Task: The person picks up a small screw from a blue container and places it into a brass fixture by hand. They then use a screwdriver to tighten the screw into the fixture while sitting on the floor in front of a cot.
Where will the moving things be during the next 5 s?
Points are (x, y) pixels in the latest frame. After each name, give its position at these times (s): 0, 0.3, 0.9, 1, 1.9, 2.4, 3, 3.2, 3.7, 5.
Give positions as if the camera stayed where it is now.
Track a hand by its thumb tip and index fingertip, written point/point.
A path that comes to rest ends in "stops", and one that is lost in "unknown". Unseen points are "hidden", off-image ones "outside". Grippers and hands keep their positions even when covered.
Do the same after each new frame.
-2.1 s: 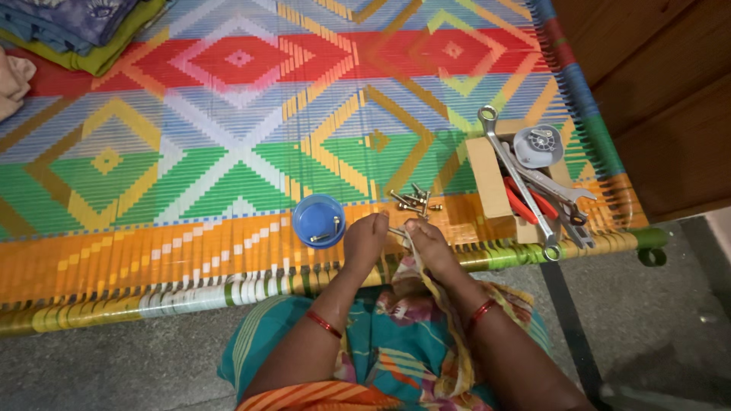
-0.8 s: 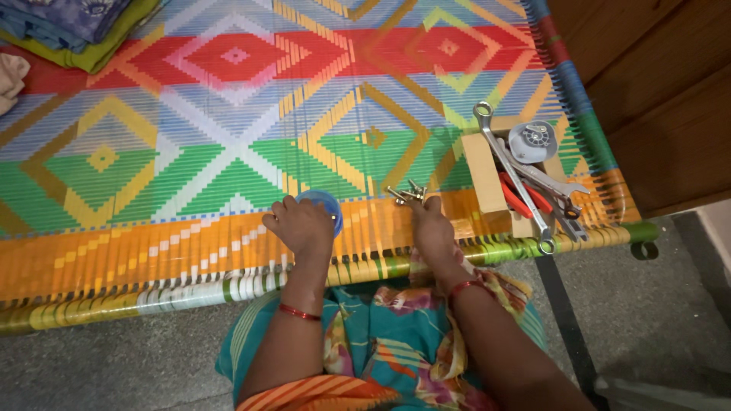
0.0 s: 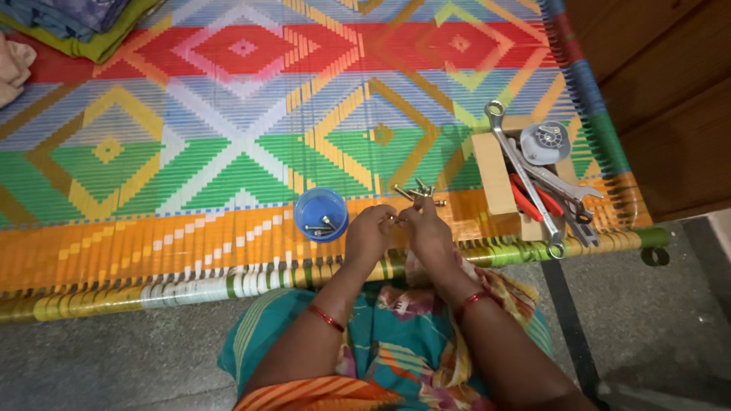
yellow checked cloth rag: (448, 317) (448, 316) (438, 302) stops
left hand: (388, 220)/(392, 210) (387, 219)/(391, 211) (381, 214)/(382, 219) (380, 216)/(384, 223) (390, 222)/(387, 226) (390, 220)/(391, 205) (389, 214)/(388, 214) (387, 219)/(395, 232) (394, 227)/(393, 221) (387, 219)/(383, 217)
right hand: (403, 223)/(403, 219) (401, 222)/(402, 216) (405, 222)/(411, 207) (407, 217)/(416, 198) (401, 231)/(400, 229) (410, 221)/(409, 224) (404, 224)/(405, 223) (403, 230)/(402, 225) (403, 228)/(401, 227) (400, 223)/(395, 225)

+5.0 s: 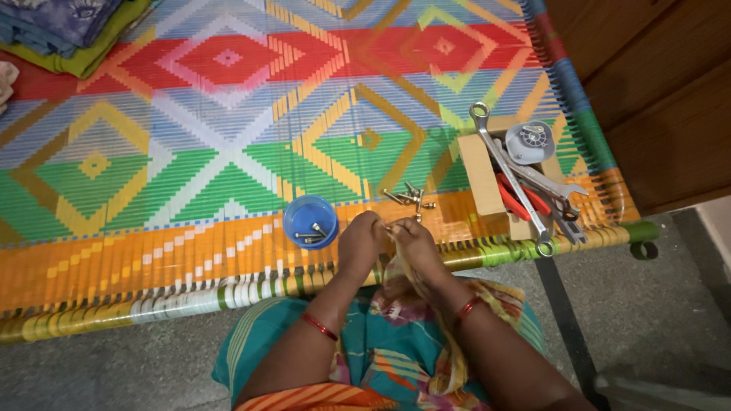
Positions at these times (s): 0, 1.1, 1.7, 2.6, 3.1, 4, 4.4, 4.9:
left hand: (380, 222)/(377, 220) (382, 226)/(380, 223) (386, 232)/(382, 234) (372, 223)/(368, 219) (384, 229)/(378, 228) (373, 214)/(373, 208) (377, 218)/(377, 215) (379, 221)/(384, 226)
right hand: (394, 226)/(388, 228) (393, 227)/(392, 229) (398, 232)/(391, 240) (403, 240)/(406, 236) (390, 230)/(390, 224) (404, 240)/(409, 238) (395, 233)/(398, 229) (389, 226)/(388, 221)

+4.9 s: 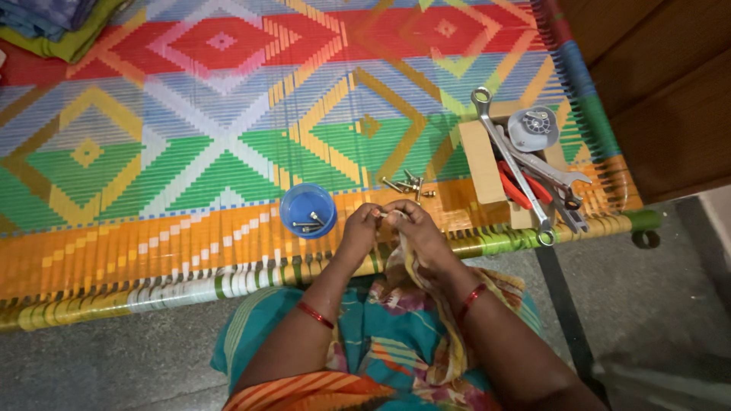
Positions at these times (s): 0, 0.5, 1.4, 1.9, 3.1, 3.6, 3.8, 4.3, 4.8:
metal bolt with nut: (385, 213) (360, 213) (314, 213) stops
metal bolt with nut: (418, 198) (418, 198) (397, 222) (395, 214) (395, 214) (386, 211) (387, 211) (387, 220) (402, 217)
left hand: (378, 209)/(383, 214) (305, 195)/(304, 192) (388, 223)/(396, 213) (386, 214)/(385, 213) (387, 218)/(391, 204) (382, 210)/(387, 210) (378, 209)/(383, 213) (381, 218)/(381, 225) (399, 227)/(397, 213)
right hand: (389, 215)/(387, 209) (435, 204)/(435, 194) (399, 218)/(400, 210) (393, 220)/(393, 209) (401, 210)/(401, 214) (406, 217)/(398, 199) (401, 213)/(398, 196) (390, 213)/(392, 215) (405, 209)/(400, 213)

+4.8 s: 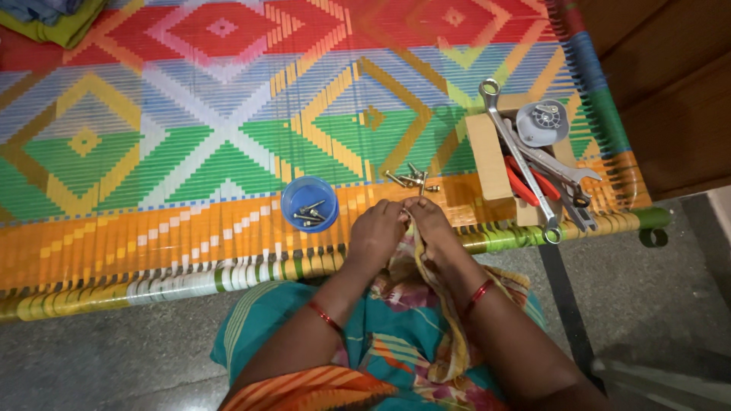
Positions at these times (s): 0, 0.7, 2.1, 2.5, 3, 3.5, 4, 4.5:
yellow checked cloth rag: (434, 285) (433, 283) (438, 300) (432, 290) (436, 293) (439, 299) (438, 295) (438, 291)
metal bolt with nut: (404, 211) (391, 203) (389, 210) (390, 205) (390, 209) (387, 209) (397, 217) (401, 212)
left hand: (401, 222)/(400, 208) (382, 206)/(391, 197) (383, 213)/(388, 201) (382, 204)/(386, 203) (380, 200)/(384, 210) (381, 202)/(384, 211) (393, 210)/(389, 212) (390, 220)/(399, 206)
right hand: (408, 203)/(403, 206) (400, 203)/(393, 194) (397, 212)/(386, 199) (396, 207)/(396, 199) (394, 213)/(394, 206) (392, 213)/(394, 212) (402, 210)/(398, 219) (407, 210)/(400, 223)

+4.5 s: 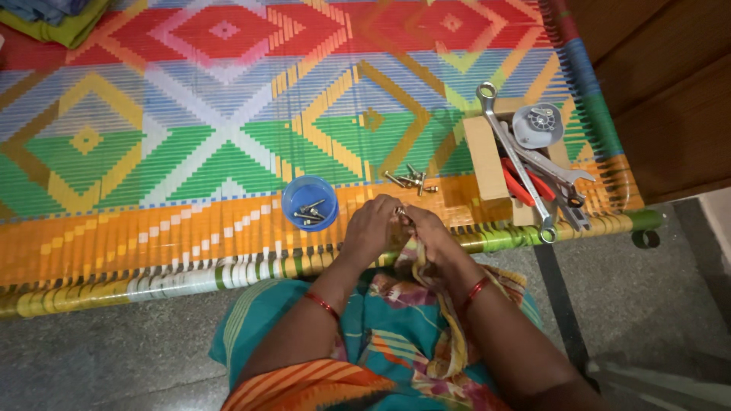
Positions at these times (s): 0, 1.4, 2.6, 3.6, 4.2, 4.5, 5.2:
left hand: (390, 219)/(398, 205) (393, 210)/(388, 214) (381, 203)/(386, 209) (384, 210)/(386, 204) (384, 206)/(385, 209) (387, 209)/(385, 203) (392, 215)/(386, 207)
right hand: (406, 209)/(399, 222) (397, 215)/(394, 223) (393, 212)/(394, 205) (395, 211)/(395, 206) (395, 210)/(395, 207) (397, 209)/(397, 204) (402, 206)/(402, 205)

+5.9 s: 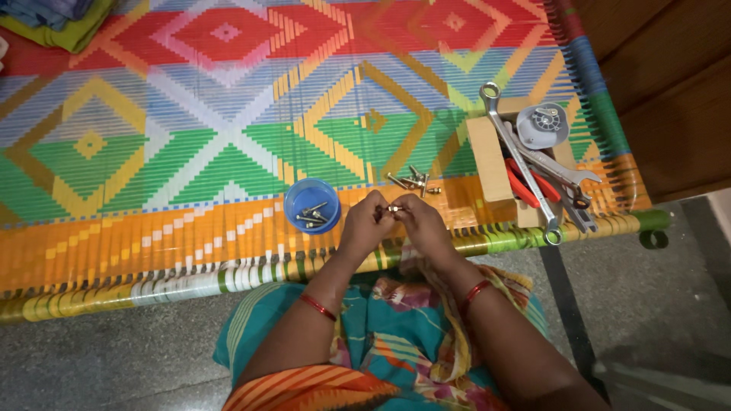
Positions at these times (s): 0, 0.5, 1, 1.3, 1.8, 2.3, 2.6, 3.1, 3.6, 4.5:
left hand: (390, 213)/(381, 208) (394, 213)/(385, 215) (388, 210)/(388, 201) (391, 210)/(392, 200) (386, 207)/(389, 197) (387, 205)/(388, 198) (390, 209)/(390, 201) (392, 215)/(396, 202) (391, 208)/(391, 202) (393, 213)/(386, 203)
right hand: (396, 210)/(396, 205) (398, 213)/(398, 213) (400, 201)/(399, 217) (400, 201)/(398, 217) (408, 206)/(421, 188) (398, 204)/(395, 199) (401, 207)/(401, 205) (404, 207)/(405, 206) (400, 204)/(401, 205) (394, 208)/(396, 207)

